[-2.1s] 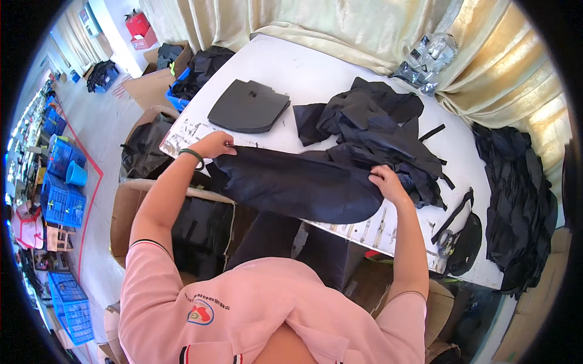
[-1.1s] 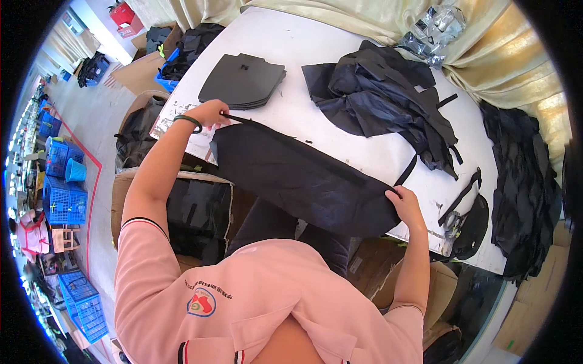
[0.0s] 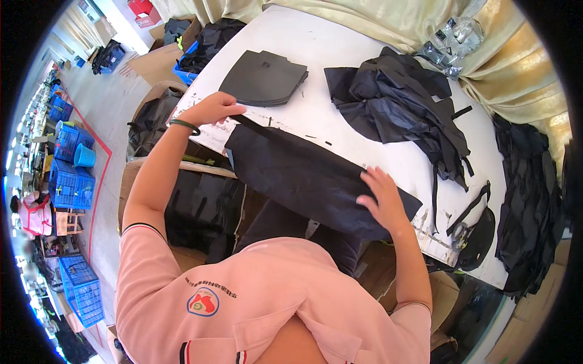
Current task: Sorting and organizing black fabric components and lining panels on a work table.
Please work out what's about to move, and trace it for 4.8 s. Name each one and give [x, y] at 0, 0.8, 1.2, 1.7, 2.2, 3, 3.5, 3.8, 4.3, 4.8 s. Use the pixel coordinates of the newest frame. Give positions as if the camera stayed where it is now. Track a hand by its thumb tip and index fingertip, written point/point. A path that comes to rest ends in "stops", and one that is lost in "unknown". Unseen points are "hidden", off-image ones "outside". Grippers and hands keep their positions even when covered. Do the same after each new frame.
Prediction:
black fabric piece with strap: [312, 180] [301, 177] [302, 178] [327, 191] [333, 201] [280, 172] [295, 185] stops
dark gray slotted lining panel: [263, 76] [263, 77] [260, 73] [299, 103] [301, 161] [351, 189] [354, 197] [357, 198] [353, 194] [359, 198]
left hand: [246, 111]/[229, 120] [264, 104]/[258, 89] [256, 94]/[257, 85] [249, 133]/[259, 119] [310, 150]/[314, 140] [193, 106]/[192, 104] [351, 177]/[356, 168] [350, 178]/[364, 173] [351, 180]/[368, 175] [337, 214]/[364, 188]
right hand: [358, 202]/[362, 174] [322, 147]/[313, 152] [305, 150]/[301, 152] [332, 116]/[333, 121] [324, 147]/[317, 147] [377, 179]/[374, 161] [375, 188]/[379, 162] [378, 190]/[383, 166] [378, 188]/[386, 167] [403, 159]/[412, 145]

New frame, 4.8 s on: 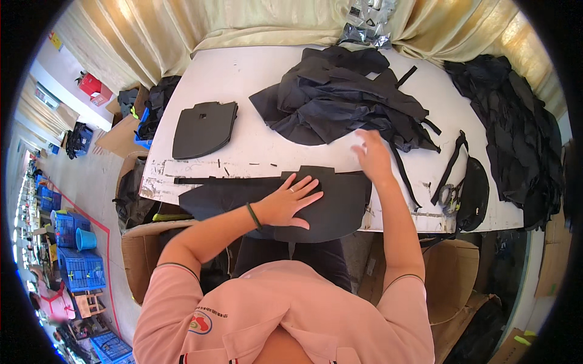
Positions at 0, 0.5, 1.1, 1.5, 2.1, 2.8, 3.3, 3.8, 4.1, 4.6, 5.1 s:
black fabric piece with strap: [332, 105] [328, 100] [322, 80] [307, 77] [284, 120] [324, 36] [342, 78] [361, 14] [312, 9] [311, 155] [262, 228]
left hand: [307, 227]/[323, 193] [307, 203]/[311, 171] [296, 109]/[296, 88] [276, 92]/[293, 91] [258, 86]/[252, 58] [208, 80]/[202, 69] [312, 136]/[324, 95] [196, 75]/[196, 70] [168, 74]/[167, 69] [147, 179]/[147, 167] [175, 202]/[173, 199]
right hand: [356, 150]/[358, 133] [347, 80]/[350, 77] outside outside [267, 38]/[242, 24] unknown

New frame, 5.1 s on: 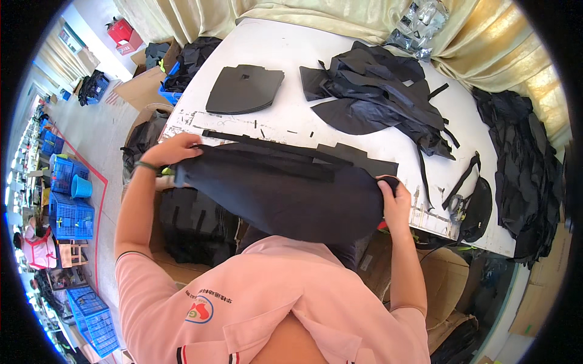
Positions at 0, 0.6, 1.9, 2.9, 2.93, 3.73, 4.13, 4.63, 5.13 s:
black fabric piece with strap: [287, 196] [309, 168] [292, 160] [280, 175] [279, 175] [256, 159] [258, 145] [273, 154] [290, 173]
dark gray slotted lining panel: [244, 89] [244, 89] [244, 89] [244, 89] [244, 89] [244, 89] [244, 85] [241, 61] [286, 117]
left hand: [200, 154]/[198, 150] [239, 135]/[241, 131] [206, 129]/[215, 124] [182, 136]/[184, 129] [182, 132]/[183, 125] [255, 112]/[249, 88] [247, 112]/[243, 96] [227, 91]/[228, 83] [239, 145]/[250, 128]
right hand: [382, 182]/[382, 179] [343, 185]/[350, 158] [319, 217]/[306, 189] [323, 213]/[312, 181] [323, 213]/[313, 181] [299, 135]/[301, 137] [304, 127]/[299, 125] [294, 115]/[296, 115] [297, 109]/[298, 108]

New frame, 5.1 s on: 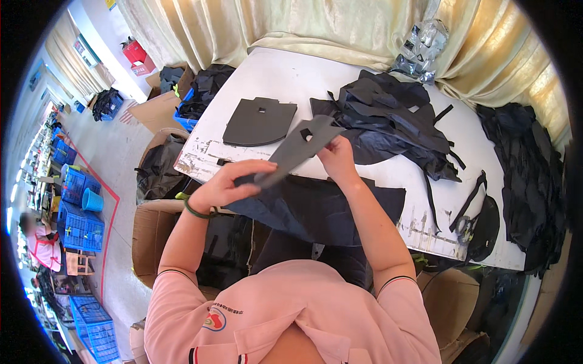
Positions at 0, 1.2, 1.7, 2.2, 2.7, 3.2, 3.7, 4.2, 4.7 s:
black fabric piece with strap: [305, 211] [281, 203] stops
dark gray slotted lining panel: [299, 150] [349, 210] [348, 212] stops
black fabric piece with strap: hidden hidden hidden hidden [385, 124] [382, 121] [320, 123] [349, 131] [377, 235]
left hand: [255, 177]/[265, 161] [202, 159]/[199, 153] [340, 198]/[350, 190] [343, 197]/[357, 188] [337, 233]/[356, 206] [346, 207]/[352, 187] [327, 105]/[329, 98] [359, 157]/[376, 123] [348, 206]/[376, 162]
right hand: [309, 142]/[310, 141] [363, 196]/[364, 179] [361, 199]/[364, 180] [363, 197]/[369, 185] [392, 157]/[397, 147] [398, 135]/[397, 130] [335, 194]/[331, 189] [339, 84]/[333, 71] [387, 171]/[380, 174]

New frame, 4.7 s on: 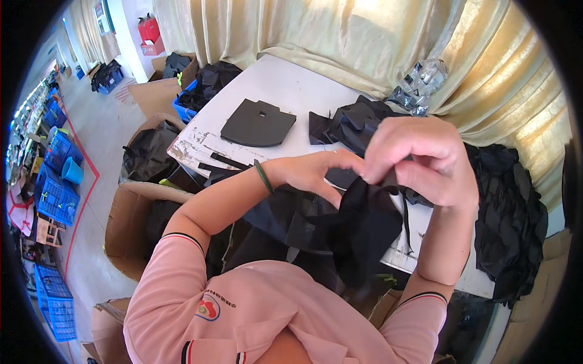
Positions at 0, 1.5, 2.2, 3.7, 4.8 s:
black fabric piece with strap: [364, 232] [272, 235] [285, 214] [284, 209] [309, 228]
dark gray slotted lining panel: [258, 124] [258, 124] [258, 124] [260, 125] [300, 179]
left hand: [338, 209]/[366, 175] [198, 205]/[195, 195] [215, 168]/[211, 164] [254, 148]/[255, 137] [256, 189]/[273, 171]
right hand: [385, 171]/[380, 172] [366, 250]/[362, 243] [321, 245]/[322, 215] [297, 179]/[296, 180] [309, 170]/[308, 166]

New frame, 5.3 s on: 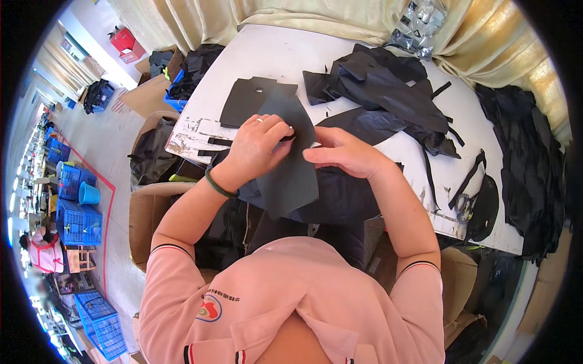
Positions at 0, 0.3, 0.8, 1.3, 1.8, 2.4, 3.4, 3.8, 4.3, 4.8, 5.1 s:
black fabric piece with strap: [335, 196] [245, 174] [222, 185] stops
dark gray slotted lining panel: [290, 159] [310, 178] [344, 187] [346, 192] [345, 192] [351, 188] stops
black fabric piece with strap: [390, 91] [390, 91] [390, 91] [390, 91] [390, 91] [385, 87] [330, 167] [301, 158] [286, 124] [297, 116] [300, 141]
left hand: [287, 142]/[287, 135] [210, 119]/[209, 119] [250, 143]/[247, 122] [335, 176]/[353, 161] [344, 179]/[362, 147] [331, 211]/[349, 179] [328, 180]/[331, 162] [313, 142]/[327, 124] [280, 109]/[294, 71] [271, 136]/[289, 72] [294, 87]/[284, 67]
right hand: [310, 145]/[294, 136] [338, 151]/[329, 135] [361, 167]/[355, 148] [359, 173]/[356, 145] [361, 174]/[362, 151] [389, 120]/[392, 109] [289, 218]/[274, 205] [360, 119]/[350, 67] [350, 77]/[313, 29] [332, 63]/[336, 53] [307, 64]/[316, 53]

